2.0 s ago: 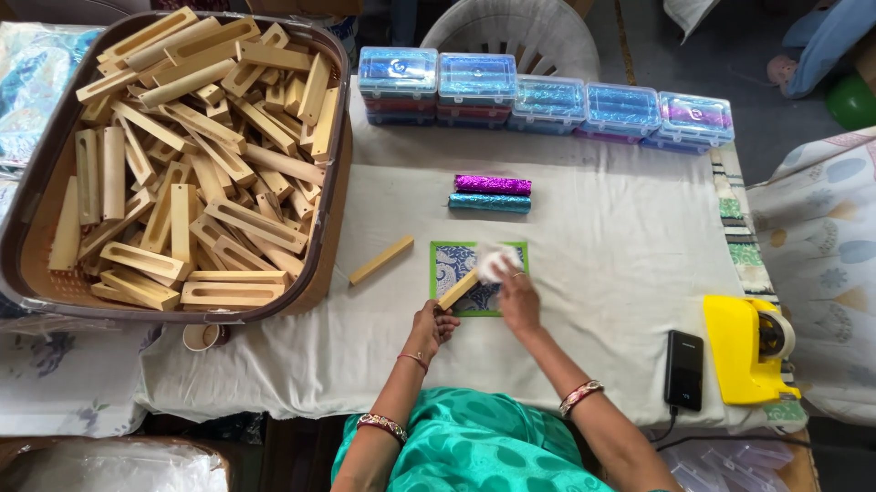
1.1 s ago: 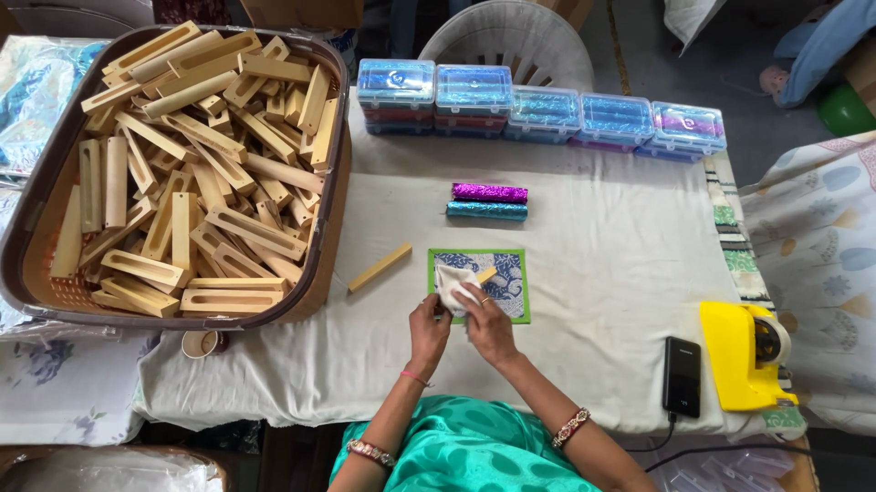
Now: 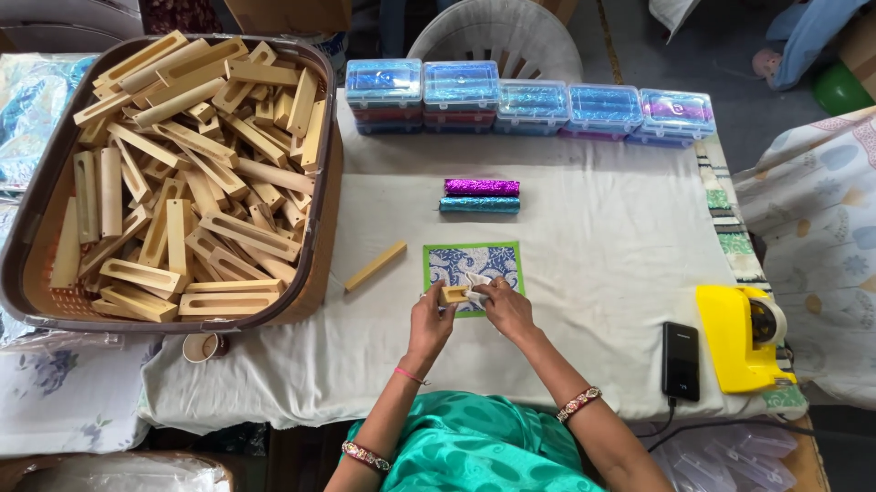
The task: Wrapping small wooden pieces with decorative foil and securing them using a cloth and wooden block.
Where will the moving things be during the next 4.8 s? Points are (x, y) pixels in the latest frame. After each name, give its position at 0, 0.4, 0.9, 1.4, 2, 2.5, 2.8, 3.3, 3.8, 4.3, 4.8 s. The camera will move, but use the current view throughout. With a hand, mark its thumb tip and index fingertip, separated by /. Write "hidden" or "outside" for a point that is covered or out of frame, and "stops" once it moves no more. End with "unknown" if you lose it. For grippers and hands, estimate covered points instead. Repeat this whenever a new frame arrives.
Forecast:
slotted wooden piece: (460, 294) (462, 291) (465, 296) (450, 305) (459, 301) (455, 303) (450, 289) (427, 283) (452, 293) stops
small white cloth: (479, 287) (496, 300) (467, 284) (469, 275) (473, 296) (480, 290) (453, 293) (444, 295) (450, 291) (457, 262) (449, 306)
left hand: (455, 304)/(446, 280) (458, 301)/(440, 265) (466, 310)/(450, 268) (436, 327)/(426, 304) (449, 322)/(443, 300) (445, 322)/(437, 305) (435, 303)/(440, 306) (432, 305)/(440, 311) (450, 323)/(450, 323) (443, 319)/(453, 322) (441, 325)/(450, 327)
right hand: (490, 301)/(475, 291) (503, 295)/(490, 288) (471, 295)/(471, 283) (472, 284)/(476, 275) (471, 306)/(465, 297) (488, 294)/(483, 283) (462, 309)/(456, 293) (454, 313)/(444, 296) (446, 313)/(441, 300) (455, 273)/(453, 263) (454, 328)/(446, 315)

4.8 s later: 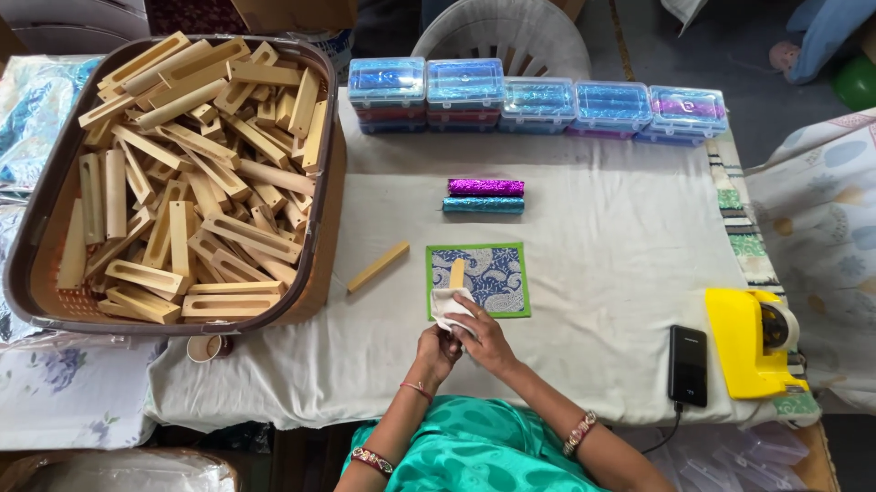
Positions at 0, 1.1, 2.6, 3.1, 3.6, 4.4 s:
slotted wooden piece: (454, 291) (446, 293) (444, 296) (445, 300) (459, 312) (485, 301)
small white cloth: (450, 306) (458, 285) (454, 273) (443, 331) (467, 295) (497, 304)
left hand: (443, 324)/(452, 325) (430, 315)/(449, 331) (434, 313)/(445, 322) (424, 311)/(446, 316) (448, 313)/(459, 331) (465, 302)/(478, 319)
right hand: (456, 328)/(447, 315) (462, 307)/(446, 302) (451, 277)/(446, 263) (447, 351)/(440, 339) (465, 310)/(460, 298) (494, 316)/(490, 301)

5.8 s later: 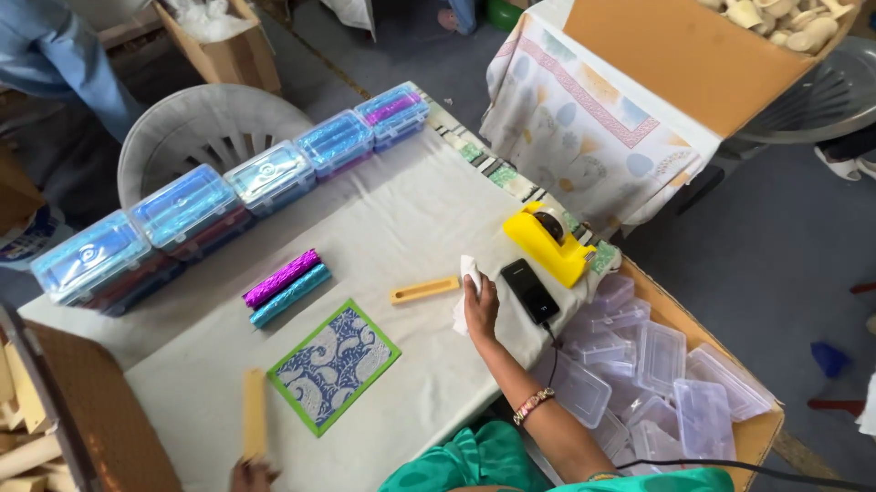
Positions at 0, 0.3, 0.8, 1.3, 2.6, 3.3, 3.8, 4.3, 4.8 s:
slotted wooden piece: (255, 417) (320, 376) (319, 376) (312, 369) (326, 380) (327, 383) (335, 373) (332, 377) (327, 383)
small white cloth: (467, 290) (347, 360) (321, 342) (321, 380) (348, 342) (348, 342) (322, 398) (328, 380) (348, 337)
left hand: (255, 443)/(259, 435) (320, 415)/(330, 412) (322, 407)/(332, 406) (321, 407)/(328, 402) (333, 409)/(316, 403) (332, 412)/(315, 408) (325, 418)/(309, 405) (327, 418)/(314, 408) (332, 412)/(315, 407)
right hand: (467, 277)/(471, 275) (355, 373)/(352, 353) (349, 351)/(313, 342) (355, 386)/(316, 385) (364, 354)/(345, 345) (365, 352)/(347, 352) (347, 420)/(317, 411) (348, 394)/(326, 398) (365, 355)/(345, 342)

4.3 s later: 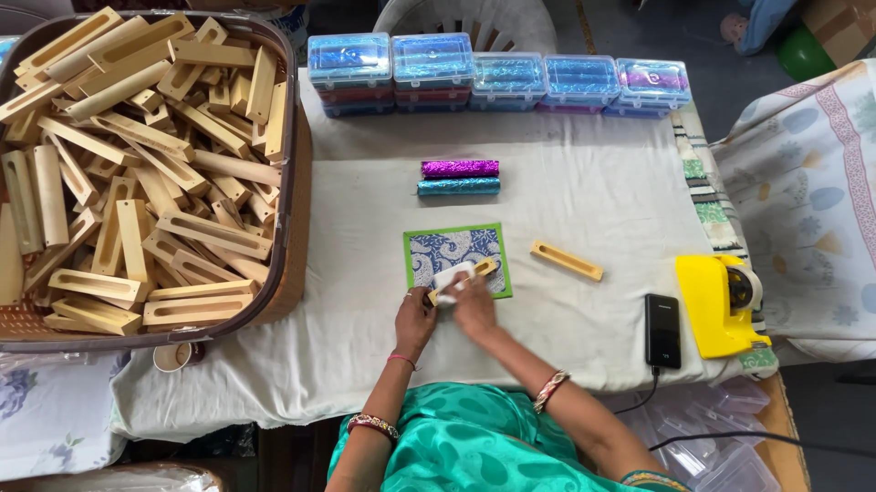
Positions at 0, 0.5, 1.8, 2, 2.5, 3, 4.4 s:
slotted wooden piece: (464, 280) (458, 281) (451, 282) (448, 283) (444, 286) (439, 275) (446, 279)
small white cloth: (453, 280) (490, 259) (473, 261) (442, 287) (473, 255) (430, 305) (452, 261)
left hand: (434, 307)/(430, 292) (441, 306)/(430, 292) (426, 294)/(432, 292) (420, 296)/(432, 297) (423, 298)/(433, 302) (415, 298)/(427, 302) (462, 289)/(443, 256)
right hand: (461, 303)/(443, 292) (493, 283)/(485, 261) (468, 285)/(468, 260) (450, 319)/(434, 295) (478, 268)/(470, 250) (438, 335)/(420, 321) (453, 263)/(455, 258)

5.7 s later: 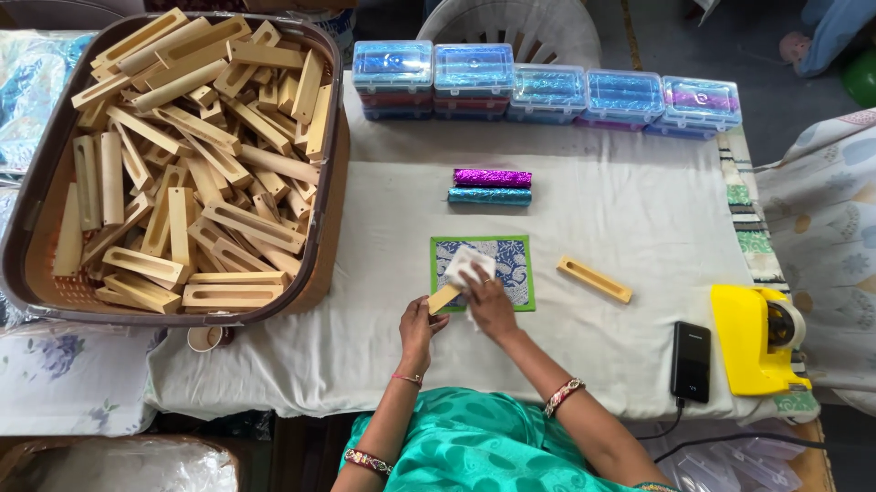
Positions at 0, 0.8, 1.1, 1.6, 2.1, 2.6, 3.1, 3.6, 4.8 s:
small white cloth: (469, 268) (464, 259) (487, 258) (484, 270) (461, 278) (477, 273) (474, 260) (489, 270) (492, 267)
left hand: (423, 301)/(431, 297) (442, 308)/(439, 300) (450, 306)/(431, 282) (448, 307)/(440, 277) (448, 307)/(437, 277) (443, 294)/(418, 273) (445, 309)/(427, 281) (443, 304)/(435, 289) (470, 287)/(459, 272)
right hand: (462, 292)/(459, 275) (466, 284)/(457, 267) (492, 270)/(484, 258) (482, 290)/(468, 278) (466, 298)/(453, 288) (483, 284)/(474, 268) (466, 276)/(468, 262) (493, 265)/(492, 261) (493, 273)/(496, 255)

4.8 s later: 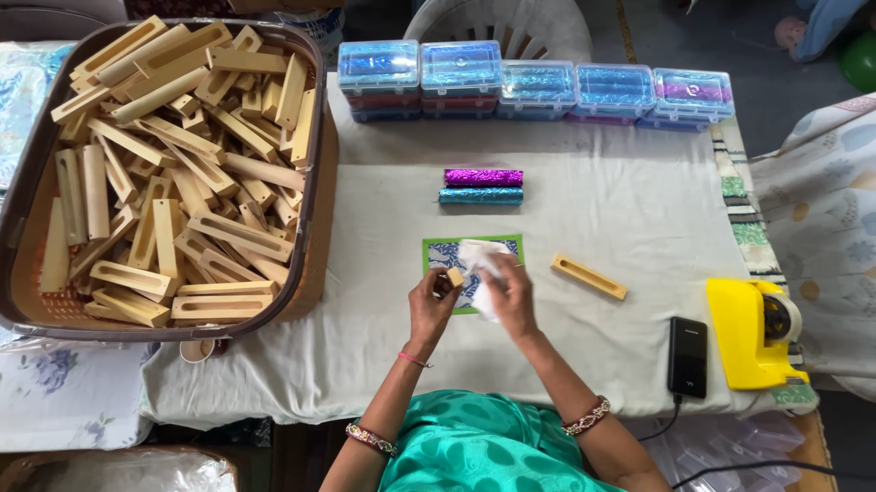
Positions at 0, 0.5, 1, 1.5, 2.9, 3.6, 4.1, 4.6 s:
slotted wooden piece: (450, 279) (432, 276) (418, 292) (442, 281) (464, 281) (461, 290) (458, 277) (480, 278)
small white cloth: (482, 267) (459, 271) (445, 282) (425, 277) (465, 277) (489, 269) (457, 307) (633, 234)
left hand: (461, 287)/(449, 272) (448, 285)/(434, 268) (418, 298)/(402, 285) (437, 291)/(426, 274) (435, 287)/(452, 297) (433, 301)/(446, 306) (427, 301)/(438, 304) (447, 281)/(455, 259)
right hand: (483, 273)/(485, 254) (457, 287)/(461, 272) (455, 307)/(439, 282) (438, 301)/(416, 278) (475, 303)/(458, 282) (483, 291)/(482, 266) (467, 318)/(458, 300) (603, 273)/(614, 251)

